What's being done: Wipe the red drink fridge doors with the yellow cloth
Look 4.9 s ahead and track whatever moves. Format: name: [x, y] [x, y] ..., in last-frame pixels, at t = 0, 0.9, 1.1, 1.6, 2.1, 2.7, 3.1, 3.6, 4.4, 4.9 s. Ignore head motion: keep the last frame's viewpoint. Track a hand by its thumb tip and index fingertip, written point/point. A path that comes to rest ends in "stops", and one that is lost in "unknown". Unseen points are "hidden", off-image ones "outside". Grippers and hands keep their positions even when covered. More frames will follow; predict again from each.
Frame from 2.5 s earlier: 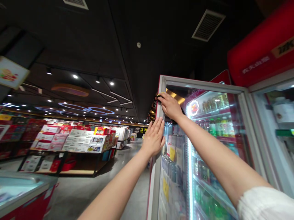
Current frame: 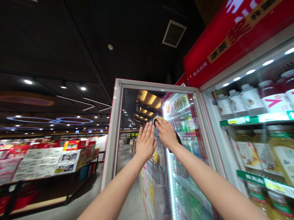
yellow cloth with black trim: [163, 127] [199, 122] [200, 121] [195, 118] [181, 122] [155, 124] [134, 117] [127, 129] [134, 122] [145, 145]
red-framed glass fridge door: [161, 165] [158, 155] [159, 153] [157, 153] [163, 160] [166, 168] [164, 171] [158, 185] [146, 211] outside
left hand: [155, 139]/[155, 125] [161, 136]/[163, 124] [162, 136]/[164, 123] [161, 136]/[163, 124] [157, 141]/[159, 129] [132, 160]/[135, 145] [128, 167]/[132, 151] [121, 175]/[129, 157] [118, 190]/[127, 167] outside/[140, 194]
right hand: [160, 129]/[154, 122] [196, 123]/[192, 116] [197, 121]/[194, 114] [192, 115]/[187, 111] [175, 119]/[169, 114] [148, 123]/[141, 118] [129, 121]/[123, 115] [126, 132]/[115, 129] [112, 125]/[106, 125] [109, 138]/[103, 138]

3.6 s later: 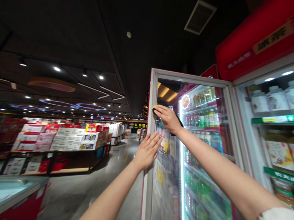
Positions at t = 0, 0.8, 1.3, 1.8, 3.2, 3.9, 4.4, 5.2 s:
yellow cloth with black trim: [163, 114] [178, 107] [207, 123] outside outside hidden hidden hidden
red-framed glass fridge door: [193, 162] [197, 169] [212, 200] [237, 214] outside outside outside outside
left hand: [157, 151]/[164, 138] [162, 160]/[172, 143] [179, 177]/[195, 161] outside unknown
right hand: [161, 117]/[152, 112] [157, 107]/[150, 107] [171, 116]/[161, 116] [218, 81]/[198, 86] outside unknown

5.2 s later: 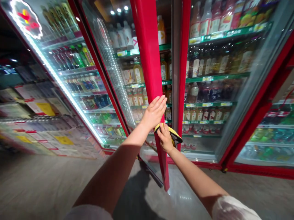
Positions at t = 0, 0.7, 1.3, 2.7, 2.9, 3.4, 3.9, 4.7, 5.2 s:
yellow cloth with black trim: [170, 133] [174, 141] [173, 114] [153, 63] [155, 38] [156, 50] [149, 21] [144, 45] [130, 33]
red-framed glass fridge door: [136, 95] [143, 90] [142, 104] [134, 79] stops
left hand: [162, 111]/[170, 106] [166, 110]/[173, 103] [156, 100]/[160, 87] [146, 57]/[150, 53] [144, 61]/[145, 51] [144, 64]/[142, 53] [145, 65]/[142, 53] [141, 68]/[136, 57] [119, 72]/[112, 62]
right hand: [162, 137]/[154, 130] [167, 140]/[165, 129] [165, 111]/[162, 99] [154, 59]/[155, 50] [156, 37]/[154, 27] [157, 59]/[153, 50] [148, 31]/[144, 19] [143, 48]/[137, 44] [126, 39]/[121, 30]

